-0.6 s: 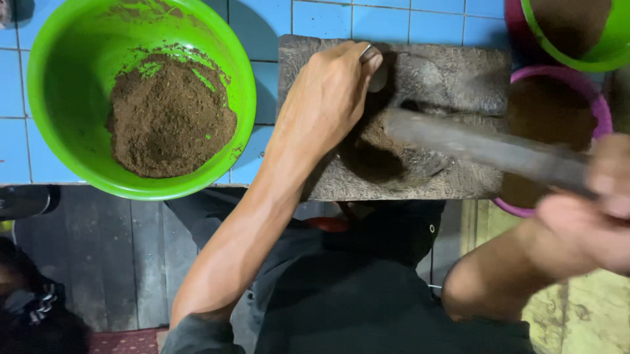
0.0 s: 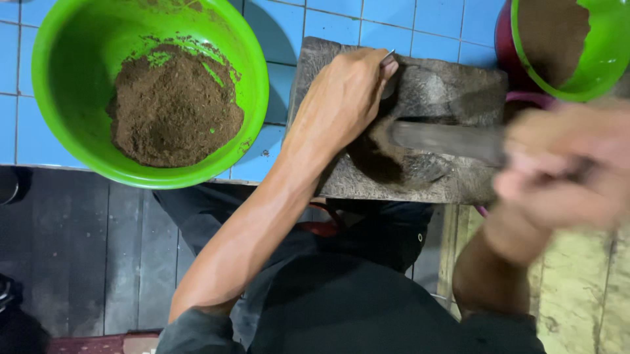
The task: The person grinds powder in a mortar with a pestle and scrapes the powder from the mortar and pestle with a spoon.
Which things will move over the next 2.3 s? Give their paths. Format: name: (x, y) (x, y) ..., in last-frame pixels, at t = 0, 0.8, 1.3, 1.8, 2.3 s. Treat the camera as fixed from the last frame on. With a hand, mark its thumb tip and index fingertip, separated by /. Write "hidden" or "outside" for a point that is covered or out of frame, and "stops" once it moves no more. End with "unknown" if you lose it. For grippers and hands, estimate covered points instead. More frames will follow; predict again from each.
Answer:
wooden pestle: (468, 143) (493, 179) (477, 178) (469, 179) (464, 182)
metal spoon: (389, 59) (396, 81) (423, 147) (396, 182) (405, 189)
left hand: (392, 65)/(370, 85) (404, 76)/(386, 89) (429, 144)/(420, 139) (400, 186)/(422, 177) (410, 198)/(425, 187)
right hand: (536, 132)/(518, 159) (619, 234)/(593, 236) (575, 226)/(563, 233) (559, 218)/(549, 231) (555, 222)/(544, 235)

